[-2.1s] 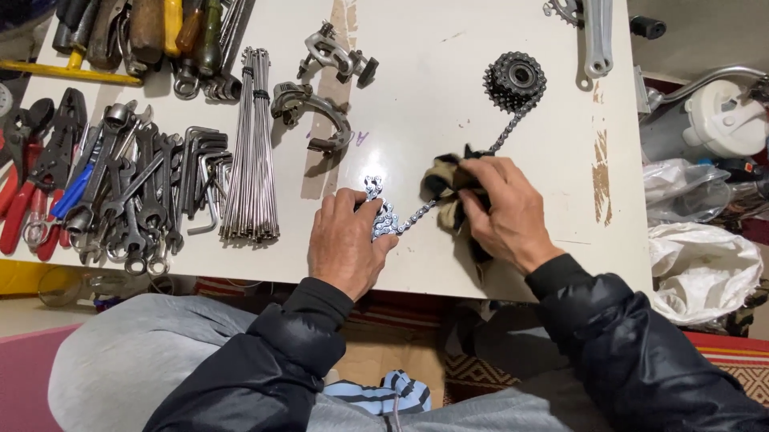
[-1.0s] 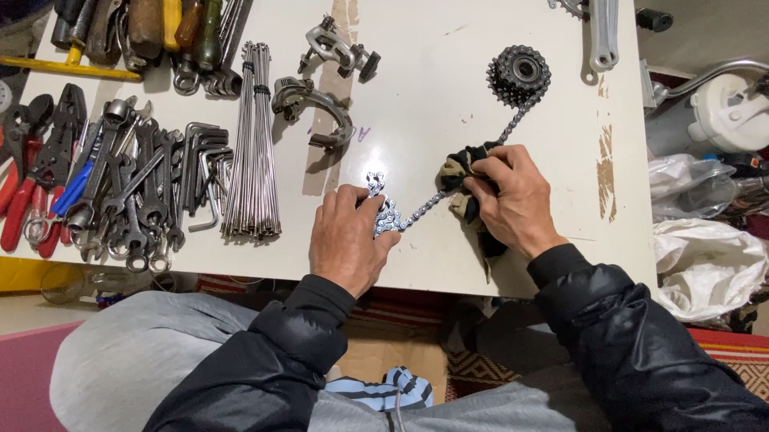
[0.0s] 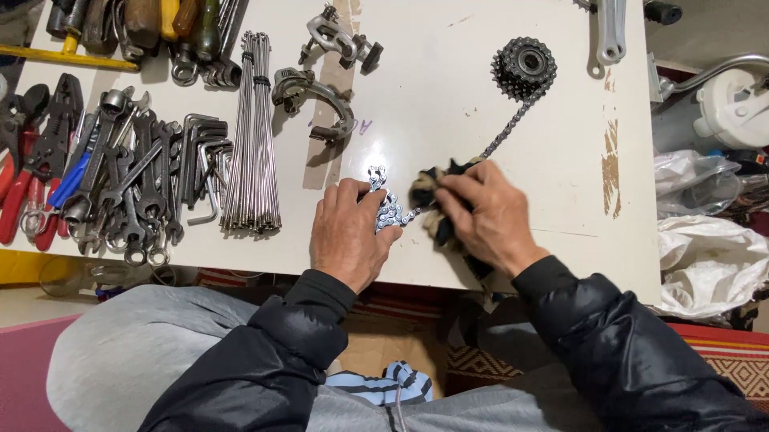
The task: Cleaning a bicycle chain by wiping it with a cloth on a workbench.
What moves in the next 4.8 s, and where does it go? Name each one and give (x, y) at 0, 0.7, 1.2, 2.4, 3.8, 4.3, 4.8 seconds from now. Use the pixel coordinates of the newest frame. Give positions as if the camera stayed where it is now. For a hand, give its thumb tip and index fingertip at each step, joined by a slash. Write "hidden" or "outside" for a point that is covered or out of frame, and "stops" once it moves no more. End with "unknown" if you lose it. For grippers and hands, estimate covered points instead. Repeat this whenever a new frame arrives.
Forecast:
silver bicycle chain: (406, 217) (402, 219) (392, 216) (402, 219) (405, 217) (429, 211) (427, 210)
black and tan cloth: (441, 206) (438, 215) (424, 226) (434, 232) (560, 195) stops
left hand: (395, 230)/(380, 196) (394, 229)/(379, 197) (395, 230)/(380, 196) (394, 231)/(379, 197) (396, 212)/(379, 192) (399, 216)/(372, 173) (410, 189)/(388, 174)
right hand: (442, 192)/(444, 185) (437, 198)/(439, 195) (421, 215)/(420, 208) (434, 210)/(433, 201) (424, 211)/(427, 209) (476, 190)/(480, 194) (450, 224)/(448, 219)

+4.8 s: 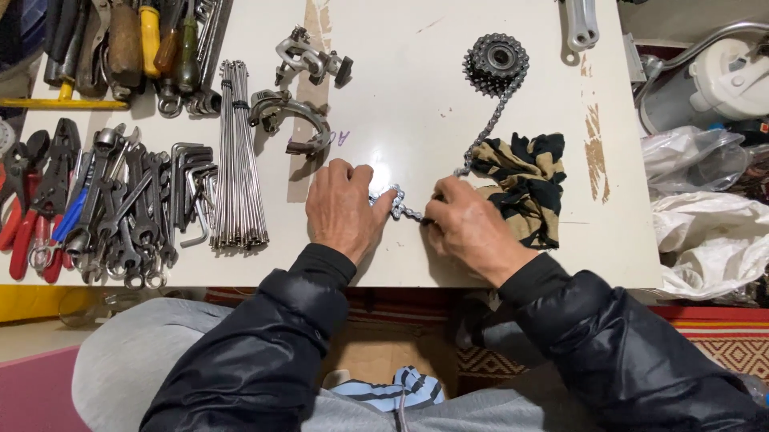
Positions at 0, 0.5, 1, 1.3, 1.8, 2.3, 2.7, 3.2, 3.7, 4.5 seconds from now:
silver bicycle chain: (408, 212) (425, 186) (425, 172) (425, 171) (384, 188) (480, 112) (389, 187) (411, 177) stops
black and tan cloth: (526, 186) (526, 186) (510, 203) (504, 180) (423, 178) (412, 181) (428, 167) (450, 163) (452, 163) (453, 174)
left hand: (389, 194)/(366, 182) (391, 172)/(368, 169) (384, 206)/(385, 193) (387, 213)/(368, 189) (380, 213)/(371, 178) (376, 208)/(375, 176) (381, 211)/(377, 175) stops
right hand: (435, 224)/(432, 220) (400, 226)/(391, 225) (496, 228)/(515, 161) (520, 180)/(520, 151) (447, 184)/(429, 161) (416, 203)/(410, 174) (442, 176)/(428, 148) (466, 147)/(454, 134) (469, 153)/(458, 137) (470, 164)/(458, 144)

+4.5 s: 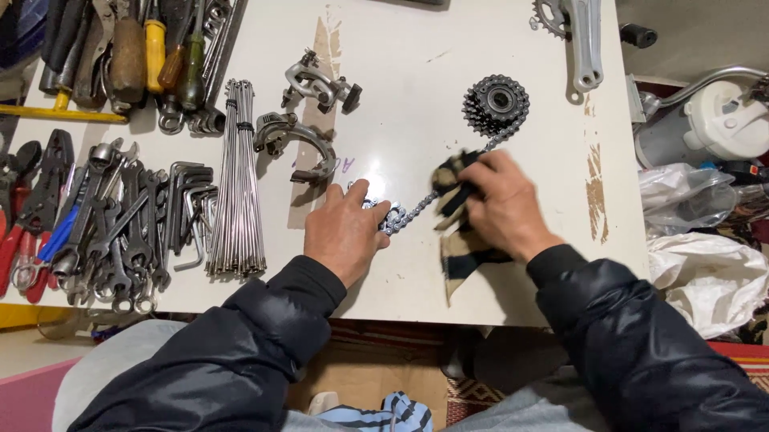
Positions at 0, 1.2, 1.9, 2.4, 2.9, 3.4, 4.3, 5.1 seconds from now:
silver bicycle chain: (412, 212) (409, 215) (415, 209) (413, 212) (408, 215) (406, 217) (417, 203) (420, 250)
black and tan cloth: (459, 214) (458, 216) (475, 210) (466, 216) (456, 212) (451, 209) (474, 226) (493, 238)
left hand: (384, 241)/(382, 210) (383, 241)/(381, 211) (383, 240)/(383, 210) (384, 240)/(384, 209) (385, 241)/(384, 209) (384, 241)/(383, 209) (397, 231)/(383, 210) (406, 228)/(379, 212)
right hand: (474, 198)/(463, 178) (476, 196)/(454, 182) (495, 190)/(474, 171) (473, 200)/(454, 182) (465, 200)/(443, 182) (464, 205)/(440, 187) (471, 213)/(460, 187) (481, 202)/(470, 169)

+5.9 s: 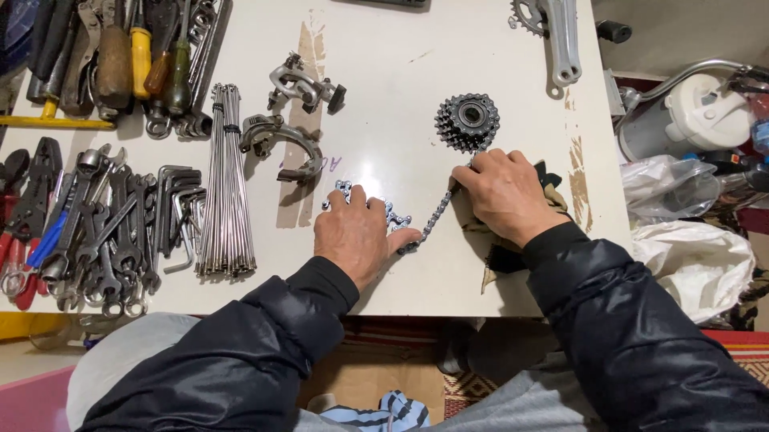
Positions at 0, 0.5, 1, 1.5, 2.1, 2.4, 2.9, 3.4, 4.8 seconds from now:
silver bicycle chain: (427, 228) (411, 257) (415, 242) (416, 232) (422, 226) (465, 175) (394, 238) (407, 237) (410, 236)
black and tan cloth: (529, 228) (529, 228) (529, 228) (529, 228) (471, 216) (407, 215) (392, 209) (448, 194) (455, 196)
black freewheel sprocket cluster: (467, 122) (467, 122) (457, 132) (499, 112) stops
left hand: (420, 237)/(368, 213) (415, 242)/(370, 208) (399, 256)/(372, 207) (388, 244)/(373, 212) (386, 251)/(376, 210) (379, 244)/(376, 209) (382, 251)/(374, 212) stops
right hand: (471, 177)/(461, 178) (432, 224)/(433, 225) (455, 147)/(474, 105) (482, 129)/(521, 108) (497, 203)/(506, 149) (405, 240)/(399, 214) (443, 211)/(441, 193) (492, 199)/(474, 181) (487, 211)/(475, 189)

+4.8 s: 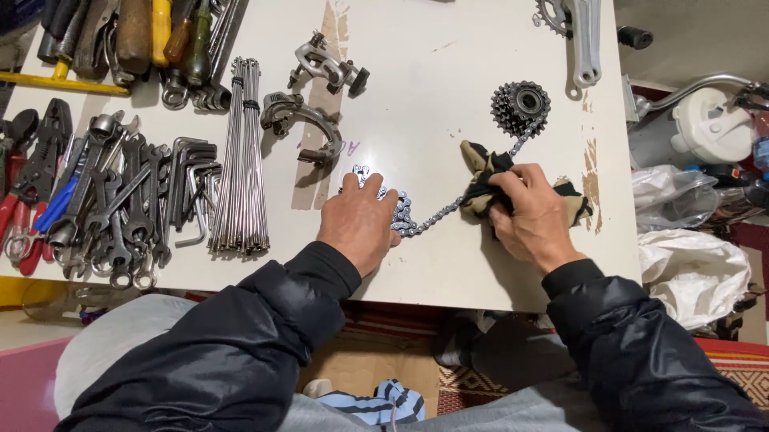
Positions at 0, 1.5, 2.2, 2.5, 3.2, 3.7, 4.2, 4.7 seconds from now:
silver bicycle chain: (425, 224) (401, 217) (403, 220) (418, 227) (400, 216) (407, 225) (423, 226) (416, 229)
black and tan cloth: (493, 182) (447, 203) (460, 197) (493, 183) (456, 209) (476, 198) (503, 183) (483, 194)
right hand: (502, 205)/(492, 182) (447, 238)/(427, 217) (453, 223)/(442, 201) (489, 201)/(482, 181) (442, 241)/(430, 216) (465, 218)/(456, 194) (499, 198)/(491, 177) (464, 212)/(459, 190)

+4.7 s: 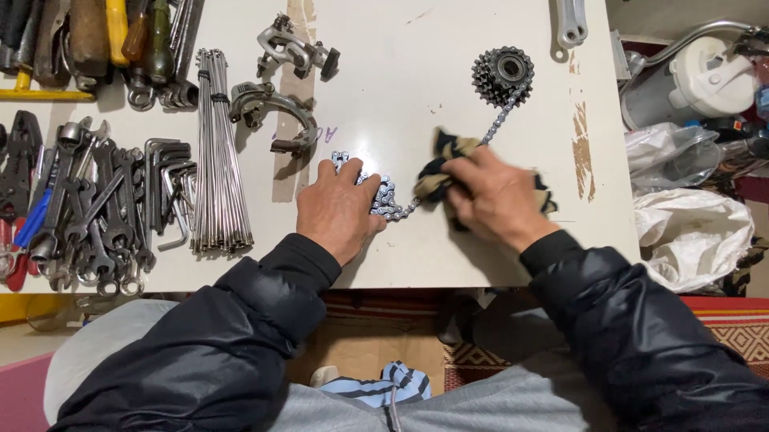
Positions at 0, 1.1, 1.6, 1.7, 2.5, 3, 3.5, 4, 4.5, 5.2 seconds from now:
silver bicycle chain: (401, 212) (418, 202) (423, 197) (422, 196) (424, 196) (416, 206) (416, 204) (416, 207) (415, 210) (413, 214)
black and tan cloth: (454, 172) (526, 158) (530, 192) stops
black freewheel sprocket cluster: (502, 76) (502, 76) (502, 76) (502, 76) (502, 76) (502, 76) (479, 111) stops
left hand: (379, 223)/(373, 184) (382, 223)/(373, 183) (408, 218)/(372, 189) (409, 215)/(373, 188) (418, 207)/(366, 187) (411, 217)/(370, 178) (402, 226)/(368, 180) (389, 223)/(370, 177) (385, 226)/(366, 179) (381, 227)/(365, 179)
right hand: (449, 190)/(442, 168) (540, 169)/(538, 143) (493, 155)/(485, 157) (490, 161)/(485, 166) (424, 218)/(403, 216) (448, 182)/(462, 171) (492, 143)/(490, 84) (487, 129)/(490, 90) (495, 127)/(491, 114) (499, 140)/(487, 136)

